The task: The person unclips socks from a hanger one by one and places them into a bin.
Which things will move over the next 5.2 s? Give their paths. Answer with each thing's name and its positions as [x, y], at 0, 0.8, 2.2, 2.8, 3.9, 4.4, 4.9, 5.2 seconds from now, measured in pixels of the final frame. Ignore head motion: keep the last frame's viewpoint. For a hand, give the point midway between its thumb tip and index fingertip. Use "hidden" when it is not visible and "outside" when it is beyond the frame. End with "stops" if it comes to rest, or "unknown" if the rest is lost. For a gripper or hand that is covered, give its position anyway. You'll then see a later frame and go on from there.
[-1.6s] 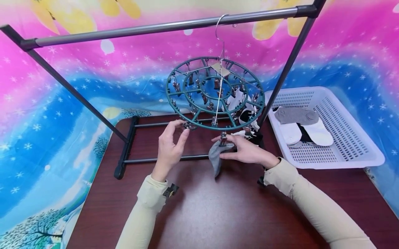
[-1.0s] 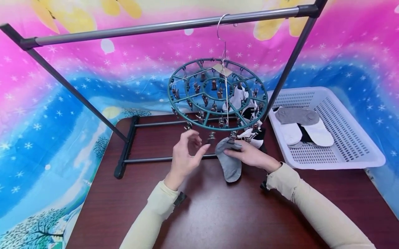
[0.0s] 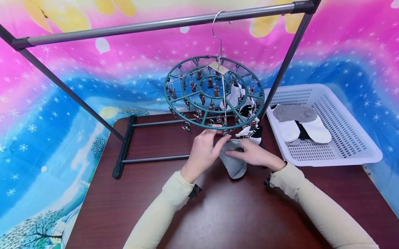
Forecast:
gray ankle sock: [234, 161] [242, 153] [297, 130] [300, 126] [302, 130] stops
left hand: [229, 133] [220, 132] [215, 130] [216, 130] [216, 130] [215, 130] stops
right hand: [230, 153] [243, 150] [297, 123] [296, 120] [311, 123] [315, 124] [316, 126] [314, 117]

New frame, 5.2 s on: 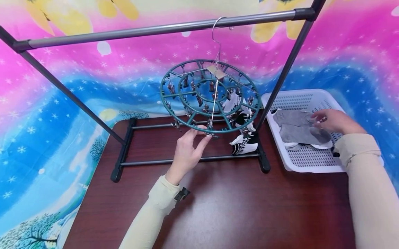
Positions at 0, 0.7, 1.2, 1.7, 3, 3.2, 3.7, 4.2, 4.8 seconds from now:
black and white checkered sock: [244, 143] [240, 145] [239, 149] [241, 164] [249, 158] [252, 158] [258, 160] [259, 161] [280, 152]
left hand: [211, 133] [201, 129] [213, 139] [244, 154] [232, 135] [230, 136] stops
right hand: [315, 122] [255, 144] [243, 153] [246, 155] [261, 156] [264, 153] [262, 151] [263, 151] [279, 143]

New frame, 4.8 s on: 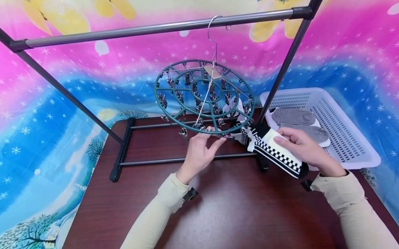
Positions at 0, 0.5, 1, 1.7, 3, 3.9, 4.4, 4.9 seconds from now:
round green clip hanger: [204, 95] [205, 96] [205, 95] [205, 96] [205, 96] [210, 97] [219, 98] [216, 98]
black and white checkered sock: [278, 151] hidden [290, 113] [287, 118] [290, 124] [287, 121] stops
left hand: [226, 136] [227, 136] [227, 136] [227, 137] [227, 136] [235, 143] [207, 134] [183, 118]
right hand: [277, 141] [300, 116] [294, 101] [292, 108] [298, 121] [296, 111] [288, 104] [265, 113]

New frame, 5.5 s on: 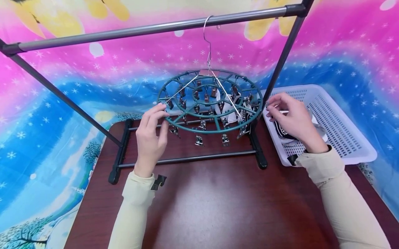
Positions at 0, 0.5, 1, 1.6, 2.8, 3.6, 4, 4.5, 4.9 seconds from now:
round green clip hanger: [209, 100] [206, 100] [203, 98] [204, 100] [197, 97] [197, 96] [196, 95] [194, 95] [191, 94]
black and white checkered sock: [244, 119] [245, 130] [241, 115] [244, 132] [245, 144] [239, 154] [237, 153] [238, 147] [250, 152]
left hand: [168, 115] [158, 108] [156, 109] [156, 108] [201, 133] [183, 128] [181, 128] [183, 131] [189, 128]
right hand: [268, 104] [252, 119] [244, 111] [242, 119] [246, 130] [231, 142] [239, 142] [243, 135] [242, 133]

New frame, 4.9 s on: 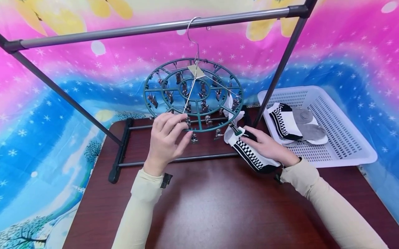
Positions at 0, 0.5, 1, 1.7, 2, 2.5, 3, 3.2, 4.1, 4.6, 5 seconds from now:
left hand: [191, 128] [235, 150] [237, 129] [236, 124] [237, 127] [235, 126] [236, 128] [236, 128] [239, 141] [240, 123] [240, 124]

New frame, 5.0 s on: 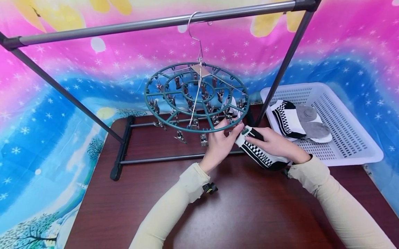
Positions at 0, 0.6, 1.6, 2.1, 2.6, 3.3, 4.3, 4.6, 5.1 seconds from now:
round green clip hanger: [197, 96] [196, 96] [194, 96] [194, 96] [194, 96] [194, 96] [197, 97] [206, 95] [206, 97]
black and white checkered sock: [260, 150] [260, 151] [308, 117] [312, 117] [312, 119] [313, 122] [312, 123] [313, 124] [315, 125]
left hand: [243, 122] [239, 122] [236, 122] [234, 123] [235, 123] [234, 123] [237, 127] [245, 138] [224, 151]
right hand: [246, 138] [247, 138] [305, 100] [313, 96] unknown

